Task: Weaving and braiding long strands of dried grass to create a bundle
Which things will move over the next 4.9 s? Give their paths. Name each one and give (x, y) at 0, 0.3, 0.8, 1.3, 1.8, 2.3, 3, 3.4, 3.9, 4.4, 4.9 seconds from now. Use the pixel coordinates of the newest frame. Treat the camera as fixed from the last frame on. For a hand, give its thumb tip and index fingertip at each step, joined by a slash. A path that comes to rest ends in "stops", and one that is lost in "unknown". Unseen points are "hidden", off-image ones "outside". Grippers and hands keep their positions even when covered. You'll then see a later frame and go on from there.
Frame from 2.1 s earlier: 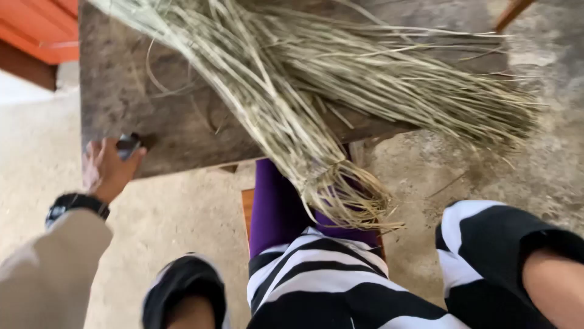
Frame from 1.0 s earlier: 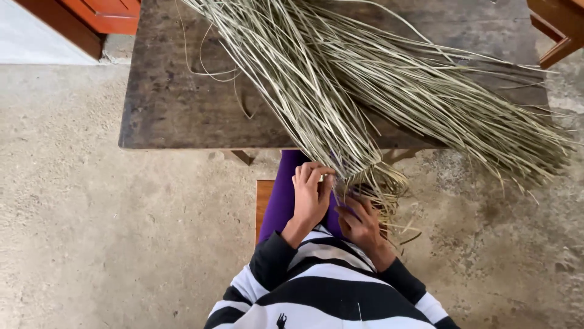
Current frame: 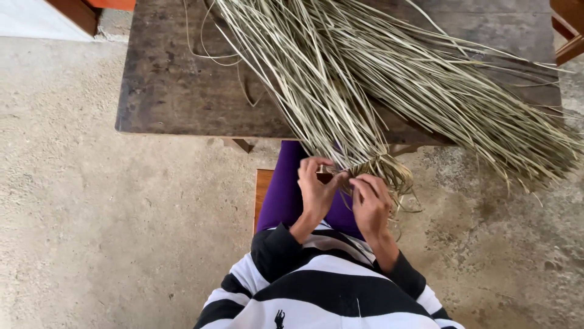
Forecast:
partly woven grass piece with long loose strands: (327, 111) (324, 111) (327, 110) (330, 110) (330, 109) (329, 107) (327, 103) (325, 100) (328, 96) (328, 97) (330, 104)
left hand: (345, 170)/(333, 167) (346, 169)/(345, 161) (356, 176)/(347, 169) (355, 165)/(351, 166) (355, 171)/(351, 167) (358, 176)/(354, 168) (350, 161)/(350, 158) (351, 171)/(348, 168) (349, 163)/(356, 164) (359, 167)/(354, 173) (356, 172)/(355, 180)
right hand: (356, 179)/(352, 180) (362, 179)/(357, 181) (367, 183)/(362, 181) (368, 179)/(367, 181) (369, 177)/(368, 178) (350, 182)/(356, 184) (349, 187)/(354, 190) (353, 187)/(355, 190) (354, 191)/(353, 190) (355, 191)/(353, 190) (362, 190)/(357, 193)

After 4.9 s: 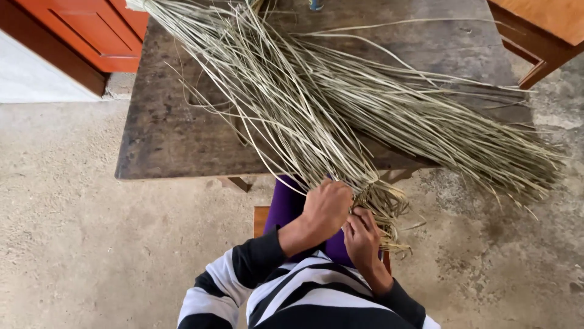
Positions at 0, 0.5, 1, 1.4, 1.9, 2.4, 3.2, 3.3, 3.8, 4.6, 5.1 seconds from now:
partly woven grass piece with long loose strands: (315, 137) (317, 138) (306, 141) (306, 151) (311, 151) (309, 156) (311, 156) stops
left hand: (343, 198)/(343, 206) (342, 205)/(338, 194) (333, 205)/(330, 204) (330, 222)/(328, 220) (338, 209)/(336, 204) (341, 211)/(339, 212) (339, 215)/(333, 209) (340, 215)/(335, 211) (338, 210)/(338, 209) (339, 210)/(341, 208) (340, 210)/(343, 208)
right hand: (350, 216)/(346, 219) (343, 214)/(338, 218) (335, 216)/(328, 221) (339, 239)/(341, 234) (347, 209)/(349, 210) (349, 209)/(352, 213) (344, 216)/(353, 215) (345, 215)/(354, 215) (352, 217)/(352, 214) (347, 214)/(350, 214) (354, 214)/(353, 220)

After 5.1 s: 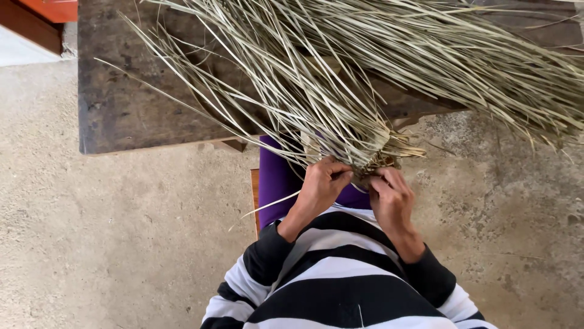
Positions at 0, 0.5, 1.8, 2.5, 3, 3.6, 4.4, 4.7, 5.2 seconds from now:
left hand: (351, 173)/(354, 171) (352, 175)/(356, 173) (360, 177)/(358, 171) (356, 176)/(356, 177) (356, 172)/(355, 174) (357, 169)/(355, 173) (361, 170)/(360, 172) stops
right hand: (367, 177)/(366, 184) (359, 184)/(364, 179) (359, 169)/(353, 167) (351, 167)/(351, 165) (358, 190)/(362, 190) (385, 211)/(388, 210) (366, 177)/(366, 185) (373, 184)/(374, 181) (371, 181)/(370, 179)

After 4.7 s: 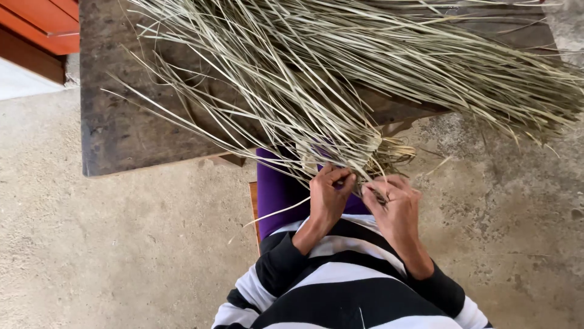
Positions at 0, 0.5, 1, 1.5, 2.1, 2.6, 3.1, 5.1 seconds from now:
partly woven grass piece with long loose strands: (306, 117) (305, 117) (307, 118) (306, 119) (313, 114) (316, 116) (327, 118) (287, 126)
left hand: (354, 173)/(353, 174) (354, 178)/(352, 177) (355, 177)/(357, 175) (355, 183)/(357, 180) (358, 173)/(353, 184) (361, 174)/(356, 161) (314, 70)/(316, 61) (237, 59)/(249, 62)
right hand: (364, 187)/(364, 184) (362, 185)/(361, 183) (367, 181)/(362, 184) (360, 173)/(360, 184) (436, 219)/(455, 214) (356, 192)/(360, 198) (356, 196)/(357, 202) (361, 215)/(365, 226)

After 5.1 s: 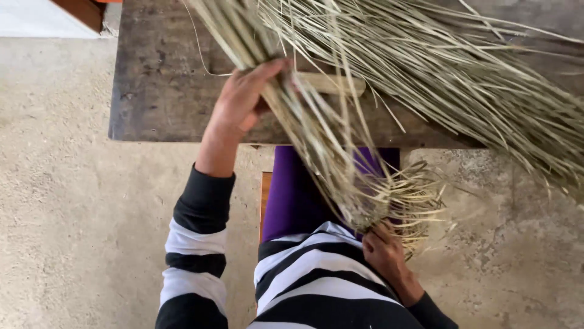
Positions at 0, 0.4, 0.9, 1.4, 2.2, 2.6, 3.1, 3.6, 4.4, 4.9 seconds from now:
partly woven grass piece with long loose strands: (315, 137) (295, 156) (292, 151) (316, 153) (314, 151) (316, 150) (316, 152) (314, 154) (310, 156) (305, 149)
left hand: (280, 65)/(291, 69) (253, 142)/(236, 140) (357, 221)/(349, 211) (377, 217)/(368, 208) (379, 213)/(368, 209) (381, 207)/(366, 209) (380, 209)/(367, 208) (371, 207)/(369, 205) (369, 203)/(365, 204) (365, 211)/(365, 212)
right hand: (369, 236)/(371, 248) (365, 234)/(373, 248) (363, 229)/(364, 237) (375, 227)/(375, 235) (373, 225)/(373, 232) (368, 227)/(381, 232) (373, 221)/(381, 224) (373, 201)/(374, 203) (369, 205)/(374, 206) (369, 217)/(363, 219)

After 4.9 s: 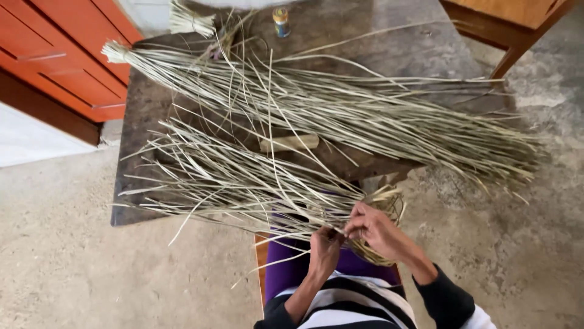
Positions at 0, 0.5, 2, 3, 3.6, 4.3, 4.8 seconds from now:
partly woven grass piece with long loose strands: (283, 190) (291, 188) (294, 198) (287, 201) (296, 196) stops
left hand: (346, 233)/(347, 234) (345, 211)/(342, 228) (241, 319)/(230, 327) (288, 141)/(251, 120) (212, 112)/(187, 77) (346, 228)/(342, 231) (345, 230)/(343, 236)

